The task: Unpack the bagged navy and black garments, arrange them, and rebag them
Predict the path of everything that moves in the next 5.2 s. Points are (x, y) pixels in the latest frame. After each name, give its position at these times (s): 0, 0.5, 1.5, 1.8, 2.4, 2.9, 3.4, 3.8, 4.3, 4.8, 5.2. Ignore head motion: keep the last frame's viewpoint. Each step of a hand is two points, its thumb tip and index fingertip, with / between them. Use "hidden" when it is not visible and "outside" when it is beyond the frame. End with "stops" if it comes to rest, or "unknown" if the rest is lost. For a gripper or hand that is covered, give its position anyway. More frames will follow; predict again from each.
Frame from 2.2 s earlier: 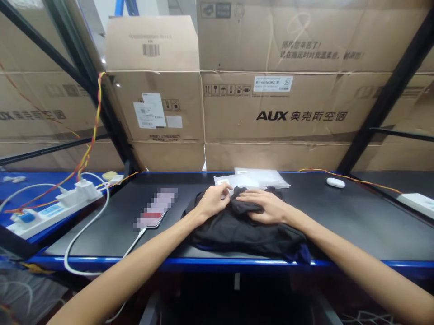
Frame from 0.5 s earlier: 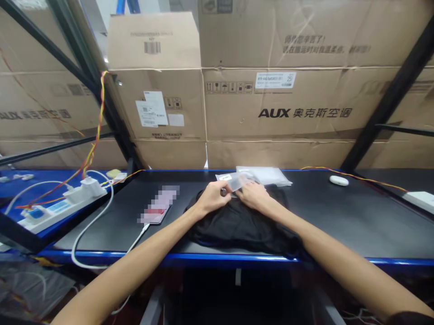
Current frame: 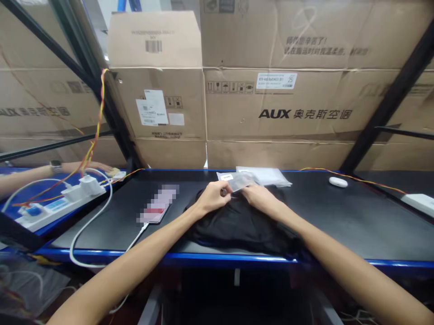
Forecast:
left hand: (228, 196)/(232, 195) (225, 192)/(229, 191) (223, 192)/(225, 192) (221, 190)/(224, 191) (212, 189)/(220, 185) (233, 188)/(236, 190) (246, 195)/(246, 193) (248, 196)/(244, 196) (221, 187)/(219, 189) (223, 191)/(229, 182) (220, 185)/(226, 180)

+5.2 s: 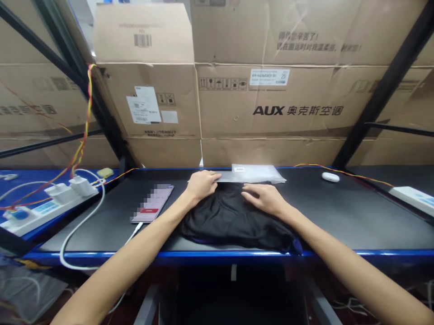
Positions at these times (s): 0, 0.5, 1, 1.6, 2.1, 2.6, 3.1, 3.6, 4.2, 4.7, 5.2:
black garment: (227, 177) (210, 171) stops
frosted plastic bag: (226, 177) (208, 172) stops
black garment: (236, 218) (236, 218) (236, 218) (236, 218) (237, 215) (237, 216) (237, 219) (236, 220) (237, 209) (236, 207) (231, 206)
left hand: (214, 183)/(221, 178) (212, 181)/(211, 176) (234, 205)/(234, 190) (227, 191)/(228, 184) (228, 190)/(229, 186) (224, 184)/(228, 182) (220, 201)/(227, 203) (205, 232)/(211, 222) (210, 193)/(208, 195) (206, 192)/(197, 192) (196, 198)/(185, 200)
right hand: (244, 194)/(241, 190) (243, 209)/(237, 194) (243, 210)/(237, 193) (253, 187)/(249, 186) (259, 187)/(256, 187) (264, 189)/(261, 189) (261, 204)/(260, 205) (287, 237)/(269, 224) (282, 204)/(281, 202) (278, 197)/(283, 199) (234, 218)/(226, 202)

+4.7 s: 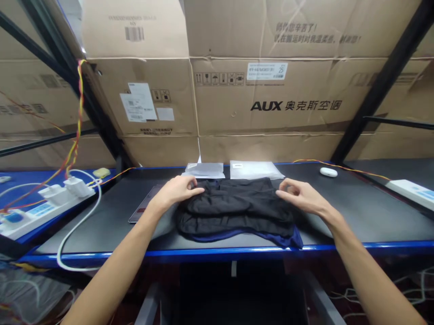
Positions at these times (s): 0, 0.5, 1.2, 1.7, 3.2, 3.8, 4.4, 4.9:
black garment: (235, 204) (230, 203) (252, 199) (247, 198) (257, 200) (260, 202) stops
frosted plastic bag: (256, 170) (256, 170) (256, 170) (256, 170) (256, 170) (256, 170) (255, 169) (240, 177)
left hand: (204, 190)/(195, 190) (195, 196)/(184, 199) (243, 214)/(249, 208) (229, 199)/(215, 204) (230, 205)/(231, 191) (240, 190)/(239, 184) (238, 189)/(238, 181) (224, 195)/(236, 193)
right hand: (277, 194)/(282, 195) (233, 215)/(225, 200) (265, 206)/(258, 197) (269, 213)/(260, 198) (261, 210)/(251, 196) (261, 211)/(251, 198) (264, 216)/(252, 197) (272, 218)/(252, 200)

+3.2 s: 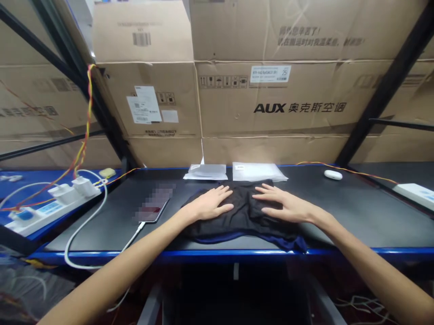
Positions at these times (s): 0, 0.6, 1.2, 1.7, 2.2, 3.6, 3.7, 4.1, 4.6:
frosted plastic bag: (258, 172) (258, 172) (258, 171) (243, 178) (243, 177) (236, 173) (240, 178) (236, 180) (236, 181)
left hand: (233, 207)/(233, 192) (243, 191)/(242, 185) (241, 190)/(240, 183) (227, 196)/(239, 195) (225, 195)/(240, 191) (230, 191)/(235, 187) (230, 190)/(232, 191) (226, 188)/(228, 189) (228, 193)/(232, 186)
right hand: (264, 212)/(253, 197) (264, 213)/(253, 200) (267, 218)/(254, 199) (275, 220)/(255, 202) (275, 223)/(257, 201) (273, 215)/(257, 206) (272, 214)/(258, 206) (276, 217)/(260, 206) (271, 203)/(259, 195)

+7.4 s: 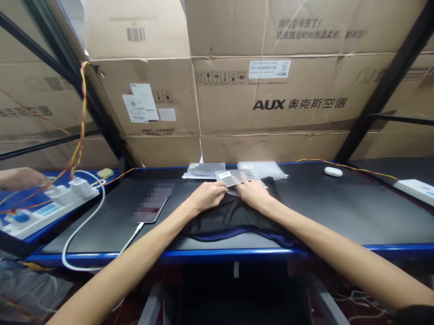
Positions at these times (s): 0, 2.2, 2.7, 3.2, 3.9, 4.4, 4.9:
black garment: (233, 182) (234, 179) (238, 183) (238, 183) (213, 167) (212, 165) (207, 165)
frosted plastic bag: (235, 179) (233, 179) (238, 184) (238, 184) (213, 168) (208, 166) (206, 165)
left hand: (224, 192)/(229, 195) (251, 197)/(251, 196) (217, 195)/(217, 196) (222, 194)/(228, 181) (203, 171)/(210, 164) (214, 178)/(216, 168) (230, 208)/(236, 190)
right hand: (240, 187)/(233, 177) (260, 196)/(260, 200) unknown

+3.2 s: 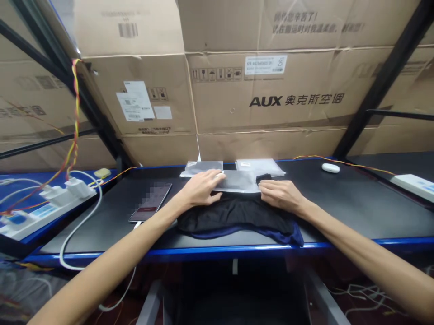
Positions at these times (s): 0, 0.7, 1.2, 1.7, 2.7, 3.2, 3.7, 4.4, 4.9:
black garment: (235, 181) (209, 166) (207, 164) (202, 163) stops
frosted plastic bag: (234, 181) (209, 166) (204, 165) stops
black garment: (235, 211) (235, 211) (235, 211) (235, 211) (235, 213) (235, 216) (235, 210) (230, 207) (232, 196)
navy garment: (245, 228) (245, 228) (245, 228) (245, 228) (246, 240) (244, 240) (236, 223) stops
left hand: (218, 192)/(225, 178) (200, 170)/(206, 163) (211, 176)/(213, 166) (227, 206)/(233, 188) (220, 183)/(224, 179) (218, 188)/(224, 188) (223, 192)/(225, 190) (208, 217)/(210, 215) (214, 187)/(212, 187)

